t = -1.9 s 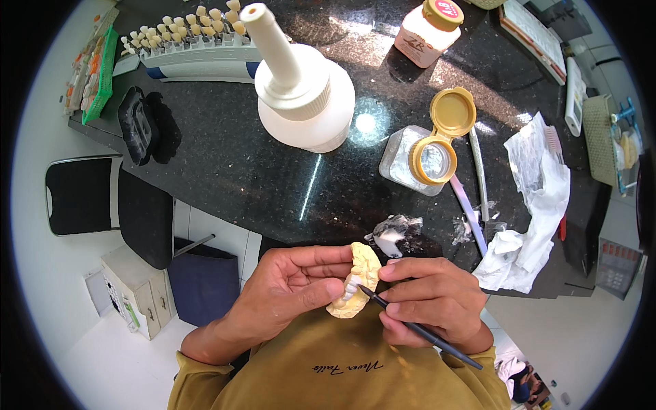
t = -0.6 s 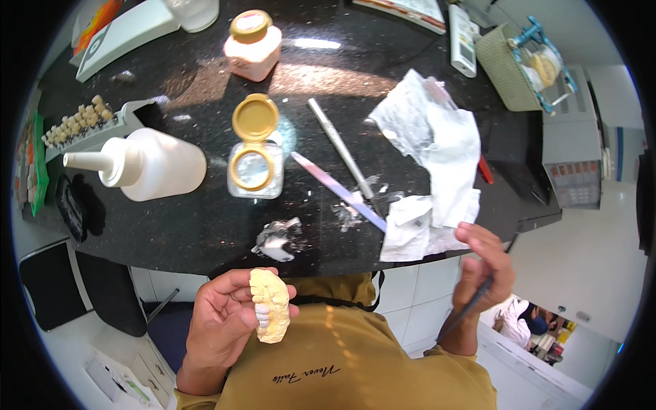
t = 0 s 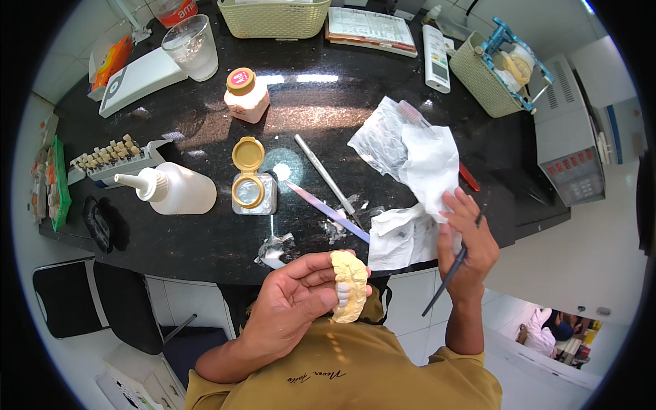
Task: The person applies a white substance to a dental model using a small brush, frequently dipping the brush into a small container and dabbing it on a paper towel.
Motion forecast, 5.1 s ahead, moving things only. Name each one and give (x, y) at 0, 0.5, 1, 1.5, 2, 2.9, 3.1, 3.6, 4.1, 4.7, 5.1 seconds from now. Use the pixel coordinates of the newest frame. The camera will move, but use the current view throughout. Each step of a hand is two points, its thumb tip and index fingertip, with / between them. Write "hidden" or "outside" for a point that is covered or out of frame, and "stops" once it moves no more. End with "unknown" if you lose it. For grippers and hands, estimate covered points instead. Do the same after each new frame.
yellow dental model: (350, 287) (356, 278) (358, 283) (360, 297) (362, 282) (254, 309) (257, 305) (258, 302) stops
thin black brush: (454, 266) (449, 275) (427, 288) (412, 302) (451, 288) (360, 296) (349, 296) (346, 293) (345, 293) (309, 319) (305, 319)
white paper tissue: (432, 169) (414, 203) (385, 217) (373, 230) (398, 219) (446, 167) stops
left hand: (337, 293)/(346, 254) (340, 283)/(348, 245) (348, 286)/(345, 246) (350, 286)/(345, 246) (349, 288)/(351, 247) (241, 320)/(253, 284) (241, 311)/(257, 283) (240, 306)/(261, 285) (242, 308)/(262, 289) stops
right hand: (448, 226)/(449, 214) (401, 249)/(422, 211) (376, 274)/(380, 253) (359, 300)/(362, 265) (435, 264)/(417, 231) (329, 283)/(334, 267) (315, 282)/(323, 274) (310, 278)/(317, 270) (310, 279)/(320, 272) (283, 318)/(282, 305) (278, 317)/(280, 307)

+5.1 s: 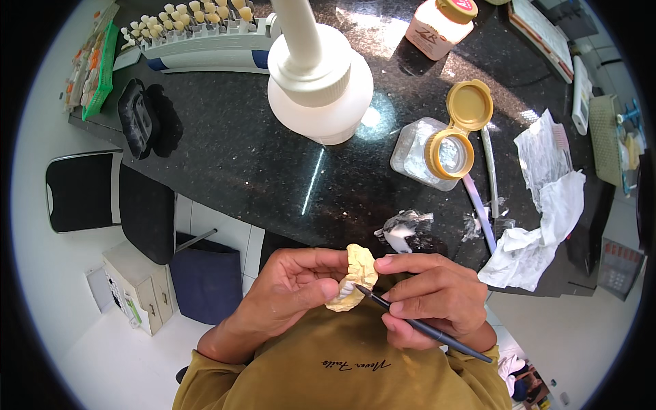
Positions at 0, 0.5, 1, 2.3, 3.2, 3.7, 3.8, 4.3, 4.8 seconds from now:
yellow dental model: (356, 278) (356, 277) hidden hidden (354, 280) (375, 292) (422, 287) (513, 288) (509, 295)
thin black brush: (422, 326) (422, 326) (422, 326) (422, 325) (430, 319) (572, 301) (580, 266) (580, 226) (593, 272)
right hand: (381, 312)/(397, 304) (381, 313)/(396, 303) (381, 313)/(394, 304) (380, 311)/(394, 303) (394, 312)/(409, 302) (586, 260)/(585, 243) (587, 229)/(593, 221) (579, 209)/(592, 198) (597, 233)/(600, 234)

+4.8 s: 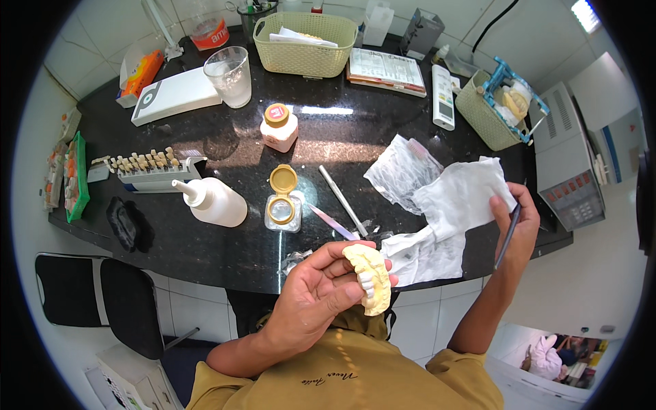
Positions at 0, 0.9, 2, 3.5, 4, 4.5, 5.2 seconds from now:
yellow dental model: (371, 279) (374, 299) (348, 296) (278, 314) stops
thin black brush: (510, 228) (424, 314) (546, 245) (354, 297) (327, 325) stops
white paper tissue: (463, 197) (390, 259) (457, 203) stops
left hand: (362, 287)/(368, 246) (367, 295)/(364, 255) (340, 306)/(345, 265) (260, 313)/(285, 300) (266, 316)/(286, 299) stops
right hand: (493, 196)/(500, 194) (373, 306)/(378, 274) (567, 208)/(554, 177) (325, 296)/(329, 285) (301, 323)/(301, 314) stops

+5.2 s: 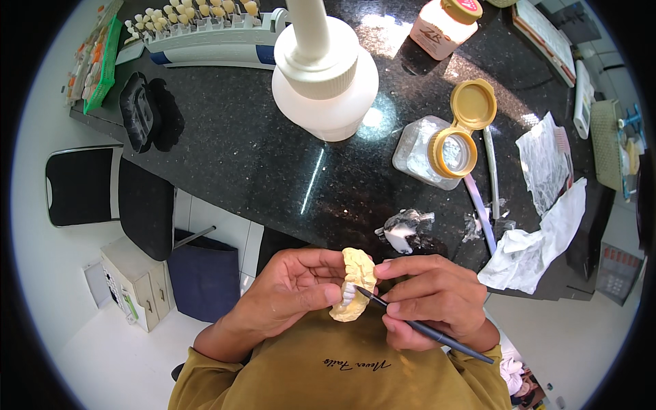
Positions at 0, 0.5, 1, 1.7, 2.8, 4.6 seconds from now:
thin black brush: (422, 327) (423, 327) (471, 297) (467, 293) (420, 327) (420, 329)
right hand: (381, 311)/(392, 305) (383, 311)/(393, 303) (435, 271)/(450, 265) (424, 270)/(442, 267) (381, 312)/(395, 304) (377, 316)/(396, 308)

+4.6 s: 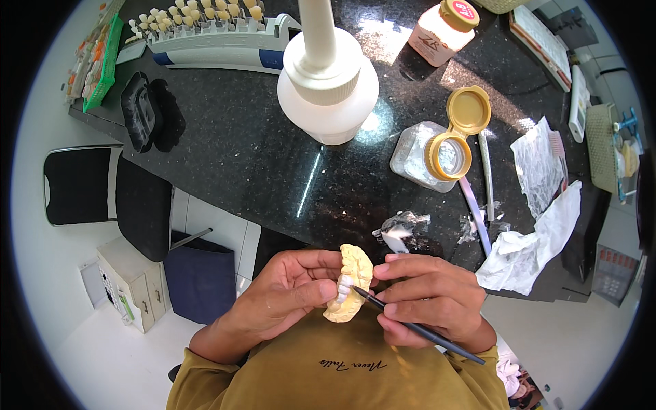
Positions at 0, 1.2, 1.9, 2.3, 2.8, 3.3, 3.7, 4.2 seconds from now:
yellow dental model: hidden (453, 296) (487, 296) (489, 306) (479, 323) (487, 300) (449, 304) (354, 292)
thin black brush: (416, 328) (577, 251) (586, 301) (542, 347) (524, 350) (553, 338) (598, 303) (459, 310)
white paper tissue: (558, 218) (558, 218) (567, 241) (514, 267) (493, 267) (528, 264) (553, 210) (553, 210)
right hand: (374, 316)/(392, 308) (579, 223)/(592, 214) (594, 255)/(588, 261) (521, 317)/(539, 301) (478, 348)/(514, 303) (567, 303)/(558, 278) (627, 282)/(627, 251) (428, 282)/(445, 276)

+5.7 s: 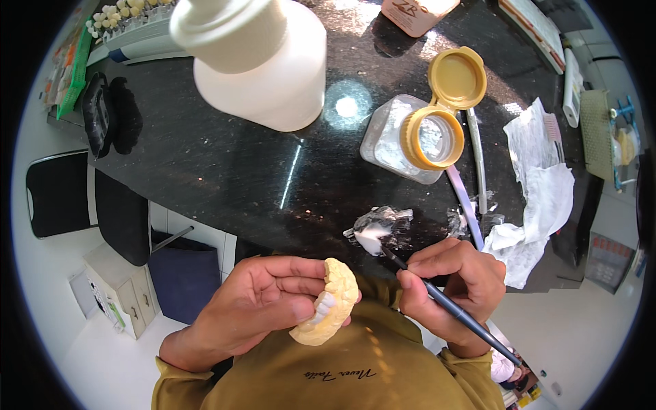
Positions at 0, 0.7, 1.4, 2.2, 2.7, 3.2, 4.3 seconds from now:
thin black brush: (449, 304) (408, 346) stops
left hand: (313, 302)/(334, 271) (326, 314)/(341, 267) unknown
right hand: (401, 277)/(424, 275) (366, 337)/(383, 327) stops

